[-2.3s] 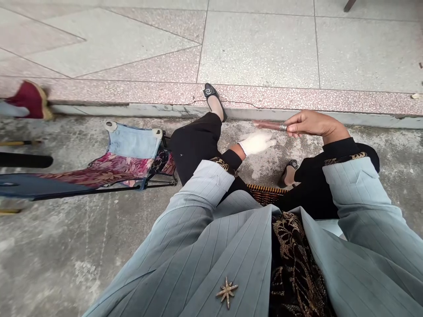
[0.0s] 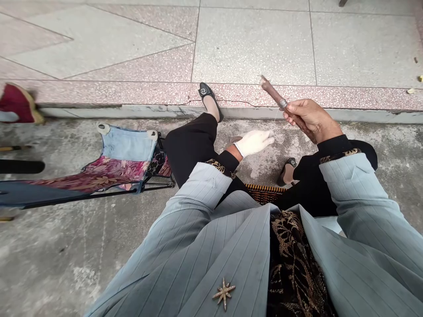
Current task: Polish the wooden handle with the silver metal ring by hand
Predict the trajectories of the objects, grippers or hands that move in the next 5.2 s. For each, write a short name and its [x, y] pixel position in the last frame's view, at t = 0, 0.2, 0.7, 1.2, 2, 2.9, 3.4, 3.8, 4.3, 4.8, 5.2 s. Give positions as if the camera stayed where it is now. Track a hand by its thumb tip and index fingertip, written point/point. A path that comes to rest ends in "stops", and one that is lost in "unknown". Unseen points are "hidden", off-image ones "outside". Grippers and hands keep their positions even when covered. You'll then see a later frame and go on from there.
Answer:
wooden handle with silver metal ring: [284, 105] [279, 115] [275, 137] [289, 100] [280, 123] [287, 106] [280, 125] [282, 139] [280, 124] [277, 126] [285, 128]
left hand: [273, 138]/[271, 139] [273, 142]/[270, 140] [269, 132]/[266, 134] [274, 141]/[270, 140] [264, 130]/[260, 131] [273, 140]/[270, 141] [268, 133]/[265, 131] unknown
right hand: [283, 108]/[285, 115] [279, 119]/[281, 122] [279, 142]/[278, 143] [288, 101]/[289, 106] [283, 131]/[278, 132] [287, 112]/[289, 117] [282, 130]/[284, 132] [286, 144]/[281, 147] [281, 128]/[284, 132] [278, 132]/[278, 137] [285, 132]/[290, 134]

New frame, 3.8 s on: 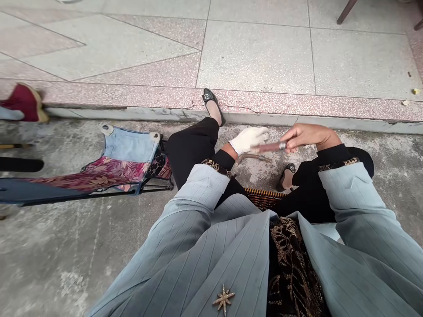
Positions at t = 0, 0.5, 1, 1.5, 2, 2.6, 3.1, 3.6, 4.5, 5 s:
wooden handle with silver metal ring: [282, 145] [280, 130] [278, 133] [285, 134] [282, 135] [280, 158] [280, 131] [286, 132] [281, 160] [284, 121]
right hand: [286, 150]/[281, 152] [282, 135]/[284, 138] [279, 138]/[278, 143] [285, 138]/[290, 141] [284, 142]/[282, 145] [284, 161]/[289, 162] [282, 134]/[284, 138] [285, 139]/[282, 143] [284, 162]/[290, 160] [282, 124]/[286, 130]

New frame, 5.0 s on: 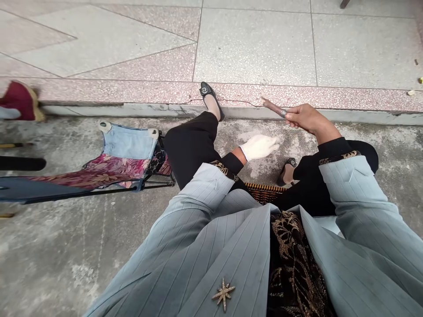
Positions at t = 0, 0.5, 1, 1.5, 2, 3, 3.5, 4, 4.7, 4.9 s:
wooden handle with silver metal ring: [284, 114] [282, 147] [279, 133] [276, 127] [278, 156] [257, 135] [271, 101] [266, 137] [270, 139] [270, 122]
left hand: [278, 145]/[276, 144] [271, 137]/[270, 137] [275, 147]/[271, 147] [272, 142]/[269, 142] [272, 142]/[271, 140] [251, 120]/[249, 121] [263, 128]/[260, 129] [258, 126]/[249, 132] [260, 133]/[258, 133] [262, 129]/[259, 131]
right hand: [282, 117]/[286, 123] [287, 150]/[286, 150] [283, 137]/[286, 139] [278, 130]/[278, 133] [281, 156]/[287, 156] [262, 133]/[265, 136] [270, 105]/[271, 110] [270, 136]/[269, 140] [272, 140]/[277, 143] [273, 125]/[269, 130]

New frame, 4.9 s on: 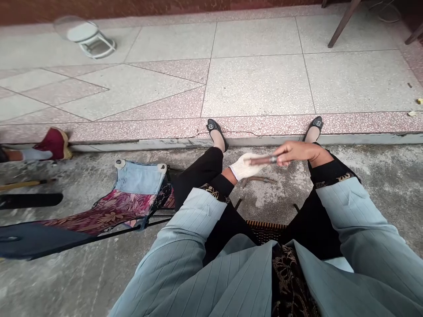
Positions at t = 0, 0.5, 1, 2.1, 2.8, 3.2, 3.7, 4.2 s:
wooden handle with silver metal ring: [274, 159] [274, 147] [273, 158] [274, 143] [273, 160] [277, 137] [274, 175] [273, 145]
right hand: [277, 163]/[274, 166] [276, 150]/[278, 153] [277, 163]/[274, 166] [276, 145]/[279, 151] [276, 164]/[272, 166] [276, 142]/[278, 146] [279, 179]/[277, 180] [274, 148]/[276, 153]

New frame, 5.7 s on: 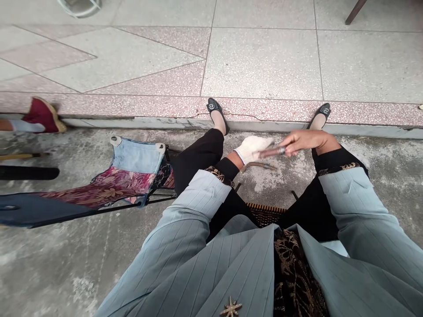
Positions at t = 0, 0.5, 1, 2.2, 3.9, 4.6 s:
wooden handle with silver metal ring: [281, 151] [279, 135] [284, 126] [283, 122] [280, 131] [285, 132]
right hand: [286, 156]/[283, 158] [282, 140]/[285, 143] [286, 131]/[284, 135] [284, 126]/[283, 130] [281, 135]/[278, 138] [287, 136]/[280, 138]

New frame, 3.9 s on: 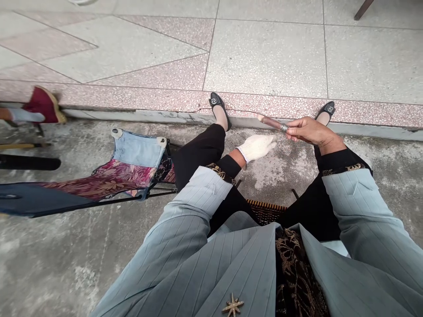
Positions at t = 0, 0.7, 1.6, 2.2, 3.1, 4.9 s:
wooden handle with silver metal ring: [284, 129] [290, 129] [285, 134] [280, 161] [278, 163] [282, 152]
left hand: [274, 142]/[271, 144] [275, 141]/[272, 141] [270, 139]/[267, 138] [274, 151]/[271, 150] [273, 154]/[273, 151] [271, 139]/[268, 138]
right hand: [285, 132]/[282, 136] [292, 134]/[284, 136] [286, 140]/[276, 136] [283, 162]/[280, 162] [281, 167]/[282, 167] [283, 154]/[284, 153]

